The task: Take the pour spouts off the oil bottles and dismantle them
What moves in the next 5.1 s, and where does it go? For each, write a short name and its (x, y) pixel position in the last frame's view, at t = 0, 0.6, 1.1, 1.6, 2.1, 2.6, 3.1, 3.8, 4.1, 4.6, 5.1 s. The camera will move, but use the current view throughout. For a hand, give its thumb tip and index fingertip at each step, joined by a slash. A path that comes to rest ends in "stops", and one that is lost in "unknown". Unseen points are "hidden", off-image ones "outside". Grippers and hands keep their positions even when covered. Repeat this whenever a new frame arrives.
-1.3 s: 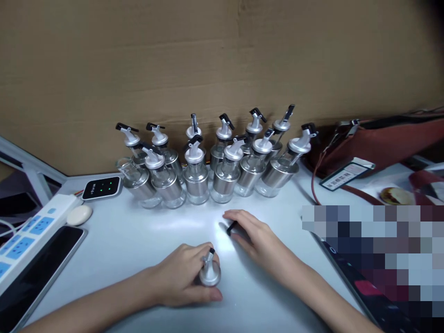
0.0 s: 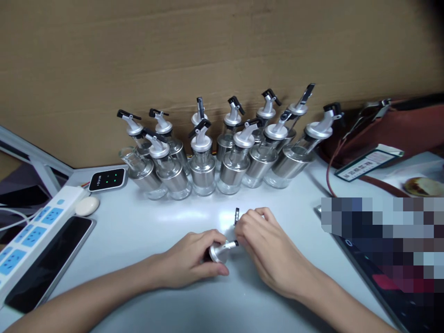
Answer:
silver pour spout body: (219, 251) (215, 248) (213, 259) (211, 260) (210, 259) (211, 259) (211, 259) (208, 257) (210, 253) (212, 254) (216, 260)
small black spout cap: (236, 243) (231, 247) (228, 258) (222, 260) (221, 258) (223, 258) (223, 257) (220, 253) (221, 251) (224, 254) (226, 258)
left hand: (228, 267)/(220, 252) (220, 258)/(223, 253) (222, 262)/(224, 260) (223, 263)/(223, 260) (220, 260)/(222, 261) (220, 260)/(222, 264) (221, 261)/(223, 263) (219, 258)/(222, 259) (221, 259)/(222, 254) (223, 262)/(221, 251) (223, 264)/(224, 259)
right hand: (241, 232)/(238, 246) (236, 243)/(229, 248) (233, 248)/(230, 257) (229, 258)/(226, 266) (227, 257)/(230, 271) (229, 260)/(232, 276) (228, 259)/(232, 277) (222, 254)/(221, 274) (222, 253)/(215, 258) (223, 251)/(224, 269) (229, 262)/(232, 276)

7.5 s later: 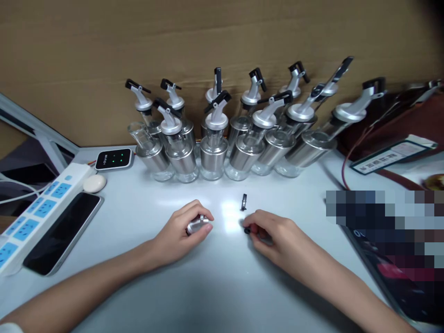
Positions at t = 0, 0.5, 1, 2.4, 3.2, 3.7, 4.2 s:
silver pour spout body: (197, 224) (198, 224) (196, 229) (208, 252) (200, 259) (191, 278) (204, 249)
black rubber stopper: hidden hidden (207, 230) (217, 249) (207, 262) (202, 285) (212, 250)
left hand: (209, 223)/(212, 223) (198, 239)/(210, 215) (212, 243)/(195, 232) (204, 236)/(213, 235) (200, 269)/(195, 261) (195, 325)/(183, 298) (215, 244)/(202, 244)
right hand: (257, 233)/(241, 230) (243, 228)/(233, 224) (207, 244)/(200, 232) (213, 257)/(233, 257) (211, 264)/(217, 273) (215, 296)/(213, 290) (210, 254)/(218, 256)

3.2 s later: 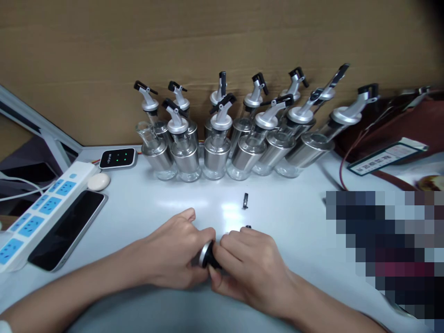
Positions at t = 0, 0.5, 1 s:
silver pour spout body: (204, 254) (198, 271) (209, 245)
black rubber stopper: (212, 256) (208, 278) (217, 245)
left hand: (204, 264)/(200, 257) (202, 315)/(190, 289) (219, 239)/(206, 240)
right hand: (216, 258)/(221, 267) (220, 287)/(218, 283) (214, 249)/(222, 251)

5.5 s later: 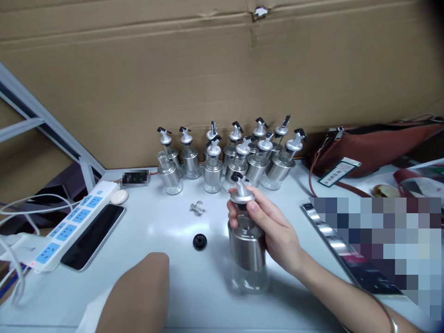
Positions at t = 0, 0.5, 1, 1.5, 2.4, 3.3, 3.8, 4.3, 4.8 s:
glass oil bottle with steel sleeve: (248, 248) (251, 255) (252, 257) (255, 253) (227, 202) (194, 173) (193, 166) stops
silver pour spout with stopper: (241, 192) (238, 199) (242, 197) (246, 194) (293, 174) (279, 179) (268, 182) (239, 205) (232, 210)
black spout lever: (238, 177) (233, 186) (237, 184) (241, 182) (310, 165) (292, 168) (283, 175) (245, 196) (239, 202)
right hand: (247, 199)/(234, 196) (245, 199)/(231, 208) (248, 194)/(234, 210) (252, 189)/(238, 211) (294, 175)/(288, 171) (282, 182)/(272, 174) (266, 186)/(271, 180) (235, 211)/(246, 211) (233, 215)/(232, 193)

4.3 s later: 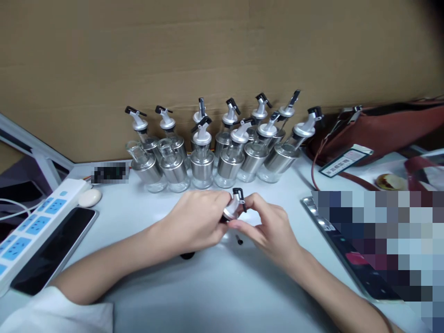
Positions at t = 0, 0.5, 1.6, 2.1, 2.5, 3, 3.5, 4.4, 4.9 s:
silver pour spout with stopper: (232, 208) (224, 214) (204, 200) (176, 187) stops
black spout lever: (240, 197) (233, 205) (241, 210) (237, 208) (238, 210) (238, 209) (239, 210) hidden hidden
left hand: (225, 219)/(222, 214) (227, 226)/(217, 217) (203, 212)/(197, 204) (186, 197)/(171, 190) (185, 200)/(170, 192) (183, 196)/(168, 189) (184, 197)/(167, 189) (181, 192)/(173, 188) (184, 198)/(171, 191)
right hand: (228, 220)/(241, 217) (225, 222)/(224, 194) (249, 210)/(241, 210) (242, 214)/(236, 208) (241, 216)/(239, 213) (239, 216)/(235, 208) (238, 215)/(229, 205) (235, 213)/(228, 217) (237, 212)/(231, 219)

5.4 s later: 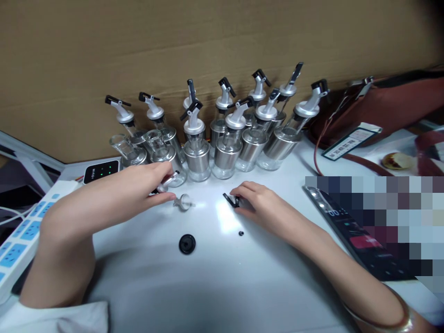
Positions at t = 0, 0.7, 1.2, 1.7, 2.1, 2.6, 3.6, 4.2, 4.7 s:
silver pour spout with stopper: (165, 184) (166, 185) (174, 188) (188, 197) (188, 195) (187, 196) (204, 204) (223, 210) (231, 212)
left hand: (175, 192)/(165, 188) (177, 196)/(165, 187) (182, 202)/(171, 194) (190, 212)/(182, 202) (191, 211)/(184, 201) (191, 211)/(183, 202) (208, 221)/(199, 211) (234, 222)/(214, 216) (237, 215)/(229, 213)
right hand: (239, 206)/(230, 197) (233, 207)/(225, 209) (233, 203)/(231, 213) (233, 205)/(224, 195) (232, 204)/(221, 190) (232, 205)/(225, 192) (228, 207)/(221, 192) (234, 209)/(224, 209) (237, 212)/(234, 217)

